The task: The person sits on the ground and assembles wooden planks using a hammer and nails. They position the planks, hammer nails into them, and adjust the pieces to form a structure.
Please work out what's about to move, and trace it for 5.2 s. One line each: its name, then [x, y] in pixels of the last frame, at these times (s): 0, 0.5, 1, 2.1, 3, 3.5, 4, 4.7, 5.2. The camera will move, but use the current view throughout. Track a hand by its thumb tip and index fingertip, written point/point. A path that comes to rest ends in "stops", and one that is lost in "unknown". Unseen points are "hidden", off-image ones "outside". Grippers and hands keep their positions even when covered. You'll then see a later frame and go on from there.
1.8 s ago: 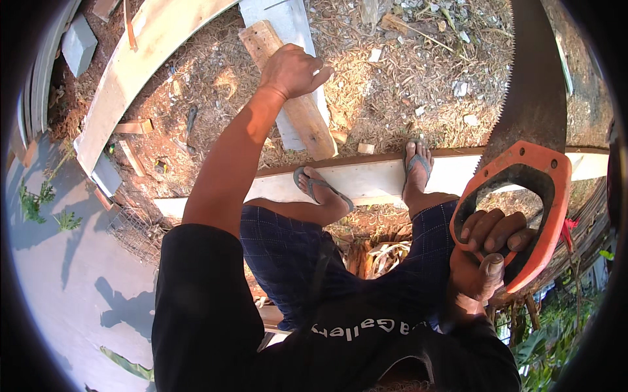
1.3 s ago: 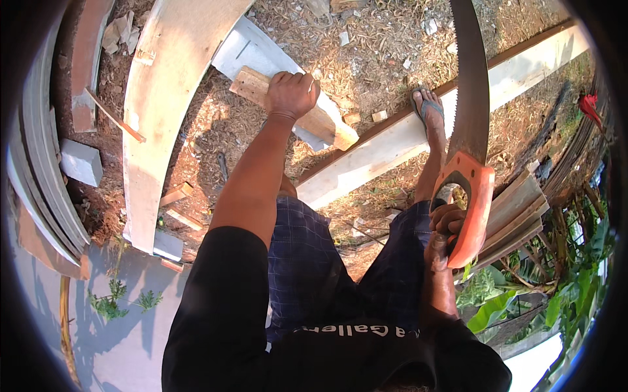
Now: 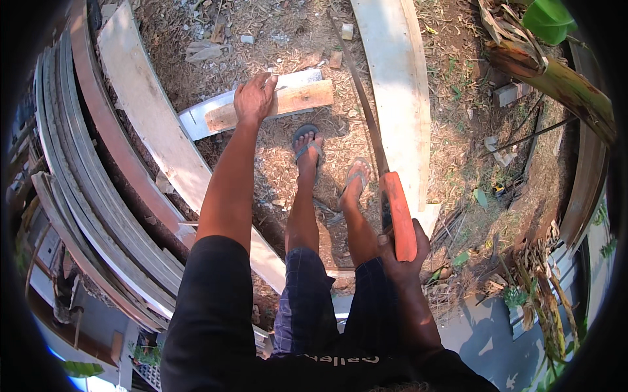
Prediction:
hand saw with orange handle: [382, 162] [344, 131] [350, 118] [342, 120] [343, 127] [340, 135] [333, 112] [351, 176] [345, 174]
left hand: [276, 77]/[265, 72] [274, 82]/[270, 86] [282, 82]/[277, 85] [281, 83]/[277, 86] [273, 81]/[270, 84] stops
right hand: [380, 236]/[390, 226] [341, 200]/[351, 192] [360, 184]/[366, 179] [341, 186]/[352, 177] [336, 192]/[345, 180] [332, 185]/[339, 178] [320, 155]/[330, 150] [338, 243]/[346, 226] [333, 241]/[341, 235]

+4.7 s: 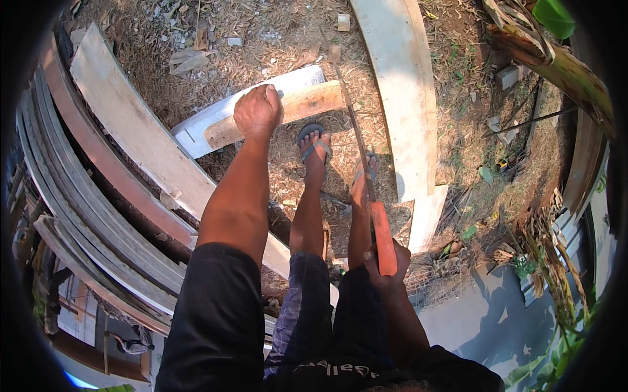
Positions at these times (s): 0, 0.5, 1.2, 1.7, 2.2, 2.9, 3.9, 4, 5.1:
hand saw with orange handle: [370, 186] [363, 184] [357, 176] [368, 174] [367, 169] [381, 174] [378, 210] [378, 209] [385, 230]
left hand: [270, 89]/[268, 93] [271, 90]/[269, 91] [286, 105]/[265, 78] [285, 124]/[269, 88] [248, 213]/[219, 197] [323, 84]/[312, 81] [332, 89]/[317, 94] [332, 88]/[317, 94] [329, 83]/[316, 83]
right hand: [365, 254]/[371, 236] [359, 252]/[366, 245] [350, 246]/[366, 245] [362, 243]/[373, 235] [361, 229]/[370, 217] [373, 227]/[381, 217] [374, 274]/[379, 262] [375, 273]/[380, 261] [382, 290]/[386, 277]

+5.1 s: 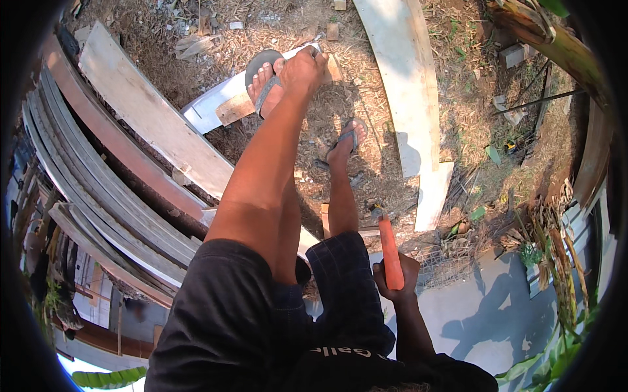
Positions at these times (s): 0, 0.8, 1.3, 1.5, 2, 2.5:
hand saw with orange handle: [376, 196] [347, 86] [350, 83] [362, 137] [354, 105] [351, 84]
right hand: [371, 255]/[376, 243] [345, 141]/[354, 142] [350, 153]/[357, 153] [357, 206]/[364, 201] [353, 170]/[358, 168] [353, 144]/[357, 143]

